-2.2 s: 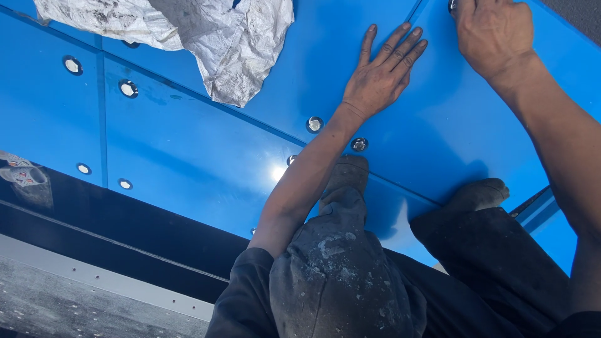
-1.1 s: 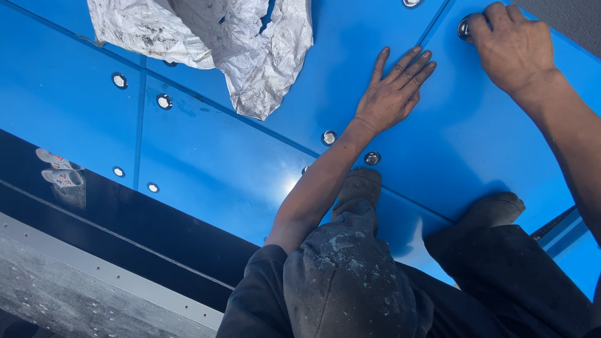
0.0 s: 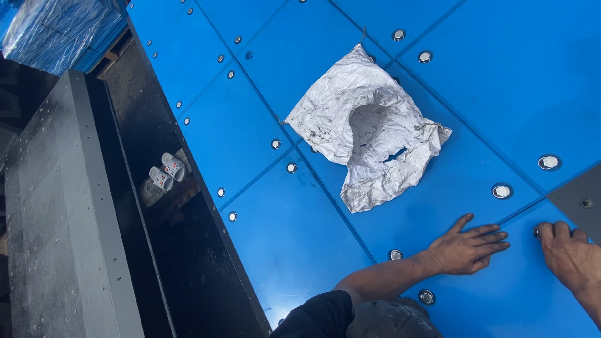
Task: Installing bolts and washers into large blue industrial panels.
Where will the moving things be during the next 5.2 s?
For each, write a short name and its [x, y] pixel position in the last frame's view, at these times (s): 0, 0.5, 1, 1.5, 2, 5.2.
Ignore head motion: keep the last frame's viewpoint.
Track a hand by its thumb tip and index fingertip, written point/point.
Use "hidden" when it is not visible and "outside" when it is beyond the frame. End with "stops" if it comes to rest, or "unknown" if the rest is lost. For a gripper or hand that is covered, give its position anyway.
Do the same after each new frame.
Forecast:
silver hex bolt: [538, 231] [539, 230] [540, 230] [541, 231] [542, 232] [583, 250]
left hand: [487, 260]/[507, 247] [489, 260]/[507, 248] [491, 262]/[510, 250] [489, 261]/[509, 248] [490, 262]/[509, 249] [487, 248]/[503, 246]
right hand: [547, 238]/[552, 228] [545, 237]/[560, 232] [547, 240]/[565, 240] [553, 239]/[555, 231] [551, 239]/[560, 228] unknown

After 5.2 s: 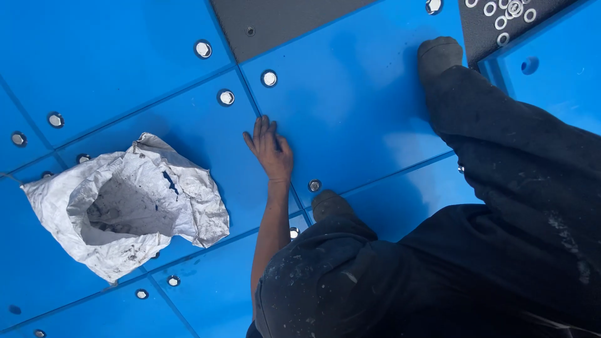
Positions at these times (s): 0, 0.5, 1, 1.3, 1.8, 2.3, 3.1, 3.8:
large blue panel: hidden outside outside outside outside outside outside [321, 1]
left hand: [276, 137]/[276, 124] [277, 133]/[270, 122] [356, 42]/[348, 31] outside outside [382, 3]/outside [282, 60]/[272, 54] [256, 49]/[252, 54]

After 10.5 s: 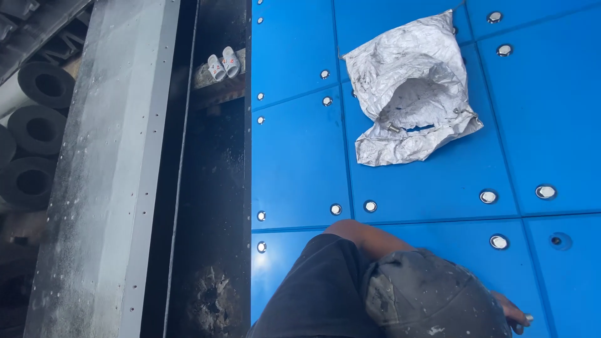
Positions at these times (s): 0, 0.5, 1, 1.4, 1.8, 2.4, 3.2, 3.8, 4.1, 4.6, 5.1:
large blue panel: [568, 272] [568, 272] [568, 272] [568, 272] [568, 272] [568, 272] [568, 272] [568, 272] [568, 272] [543, 245] [561, 234]
silver hex bolt: [528, 318] [546, 336] outside outside outside outside outside outside outside hidden hidden
left hand: [505, 291]/[506, 306] outside outside outside outside outside outside outside [544, 328]/[555, 323] [564, 259]/[585, 254] [557, 265]/[577, 266]

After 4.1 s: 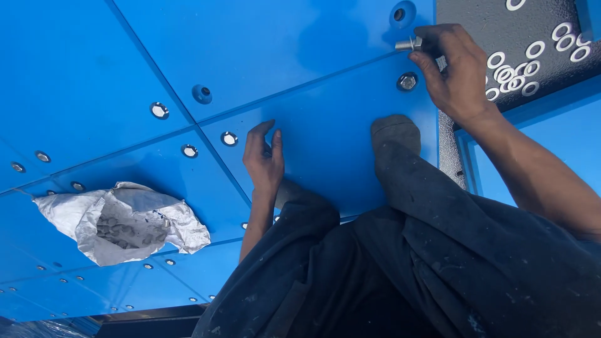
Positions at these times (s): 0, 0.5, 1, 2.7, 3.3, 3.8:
large blue panel: [272, 47] [259, 13] outside [269, 65] [270, 66] [280, 52]
silver hex bolt: [408, 44] hidden hidden hidden hidden [257, 83]
flat metal washer: [413, 43] hidden hidden hidden hidden [255, 75]
left hand: [279, 131]/[272, 121] [211, 108]/[196, 93] [221, 107]/[213, 92] [221, 123]/[217, 98] [233, 113]/[219, 99] [229, 110]/[211, 97]
right hand: [409, 58]/[414, 38] outside/[445, 13] outside unknown

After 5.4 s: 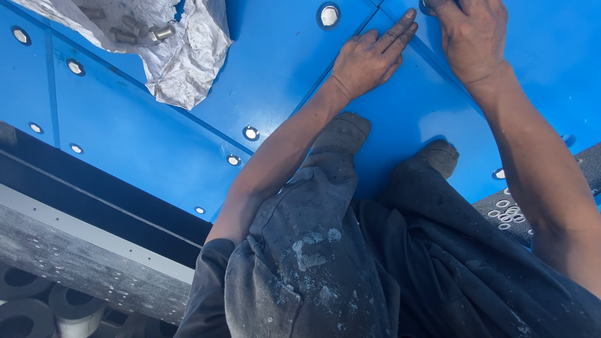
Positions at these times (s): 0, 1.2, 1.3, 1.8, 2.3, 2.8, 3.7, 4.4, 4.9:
silver hex bolt: [163, 33] [163, 33] [163, 33] [163, 33] [319, 76] [338, 92] [426, 110] [466, 108] [481, 108]
left hand: [397, 50]/[416, 26] [394, 51]/[414, 29] [394, 52]/[413, 30] [290, 45]/[286, 29] [362, 76]/[368, 74] [414, 103]/[400, 128] [481, 108]/[454, 128] [490, 114]/[493, 124] [506, 114]/[508, 117]
right hand: [446, 11]/[435, 6] [441, 13]/outside [443, 12]/outside [433, 13]/[441, 5] [419, 5]/outside [452, 84]/[463, 75] [541, 177]/[541, 179] [548, 132]/[538, 117] [543, 127]/[535, 122]

